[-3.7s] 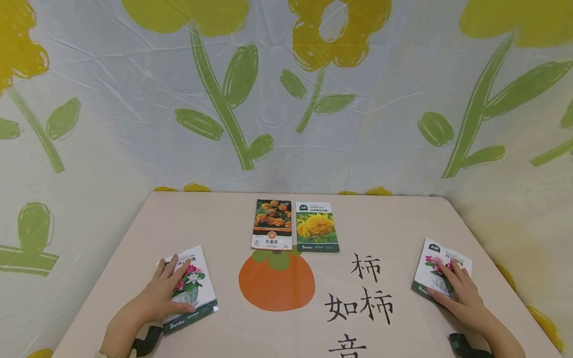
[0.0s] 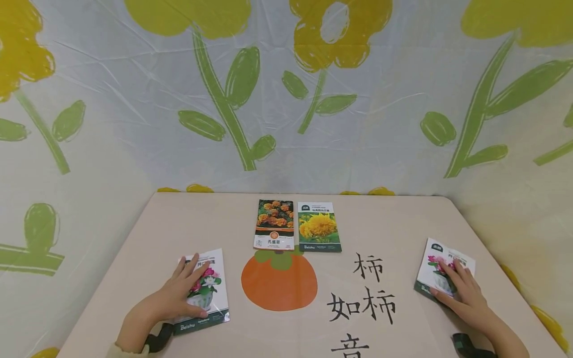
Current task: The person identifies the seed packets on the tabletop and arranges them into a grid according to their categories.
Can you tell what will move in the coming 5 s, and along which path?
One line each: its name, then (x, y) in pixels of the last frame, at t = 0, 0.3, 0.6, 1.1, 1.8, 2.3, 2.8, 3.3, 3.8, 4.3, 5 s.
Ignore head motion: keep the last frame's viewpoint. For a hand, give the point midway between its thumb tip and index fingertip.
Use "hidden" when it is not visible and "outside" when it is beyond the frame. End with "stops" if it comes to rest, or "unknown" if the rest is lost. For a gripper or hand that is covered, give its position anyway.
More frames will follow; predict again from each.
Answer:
white and green lotus seed packet: (201, 290) (203, 291) (205, 292) (207, 292) (210, 292) (211, 293) (215, 293) (218, 295) (221, 296) (224, 296) (227, 296)

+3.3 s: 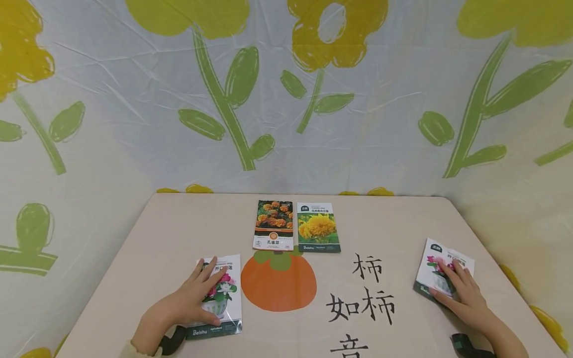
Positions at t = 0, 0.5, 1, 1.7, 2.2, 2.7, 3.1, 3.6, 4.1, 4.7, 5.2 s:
white and green lotus seed packet: (216, 295) (219, 296) (222, 296) (225, 296) (228, 296) (231, 296) (233, 296) (235, 297) (238, 297) (241, 297) (243, 296)

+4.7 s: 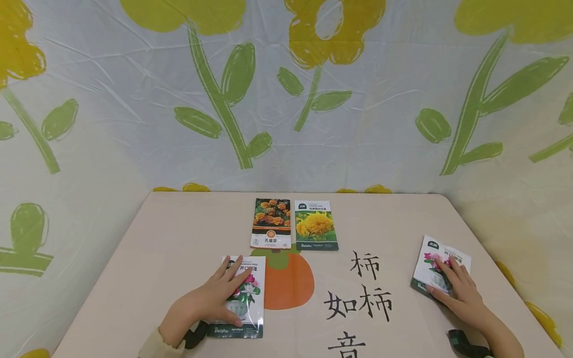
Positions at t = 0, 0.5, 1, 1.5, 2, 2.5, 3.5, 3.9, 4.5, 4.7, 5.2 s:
white and green lotus seed packet: (239, 295) (241, 295) (243, 295) hidden hidden hidden (256, 294) (258, 294) (262, 293) (264, 293) hidden

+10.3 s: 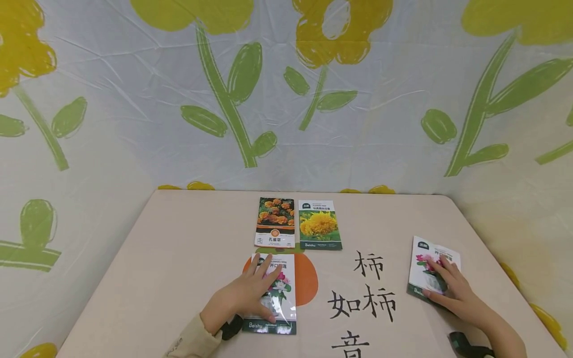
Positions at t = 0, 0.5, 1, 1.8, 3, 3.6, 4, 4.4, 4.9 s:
white and green lotus seed packet: (433, 273) (431, 274) (431, 275) (431, 274) (421, 275) (417, 276) (414, 276) (410, 277) (407, 279)
right hand: (437, 274) (435, 275) (435, 277) (436, 274) (424, 277) (420, 279) (416, 280) (412, 281) (409, 282)

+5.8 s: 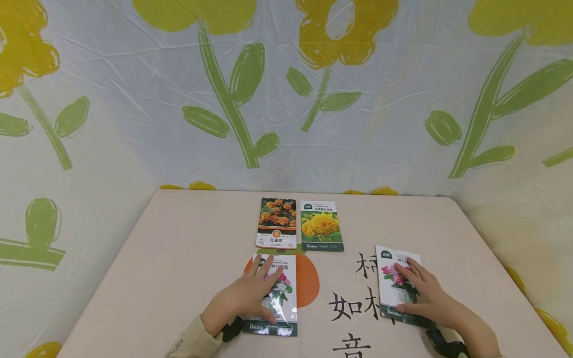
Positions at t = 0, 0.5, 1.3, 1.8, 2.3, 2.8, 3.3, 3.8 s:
white and green lotus seed packet: (402, 284) (398, 286) (394, 288) (392, 289) (388, 291) (387, 291) (384, 292) (379, 295)
right hand: (404, 287) (401, 288) (396, 291) (393, 292) (389, 294) (387, 294) (384, 297) (379, 299)

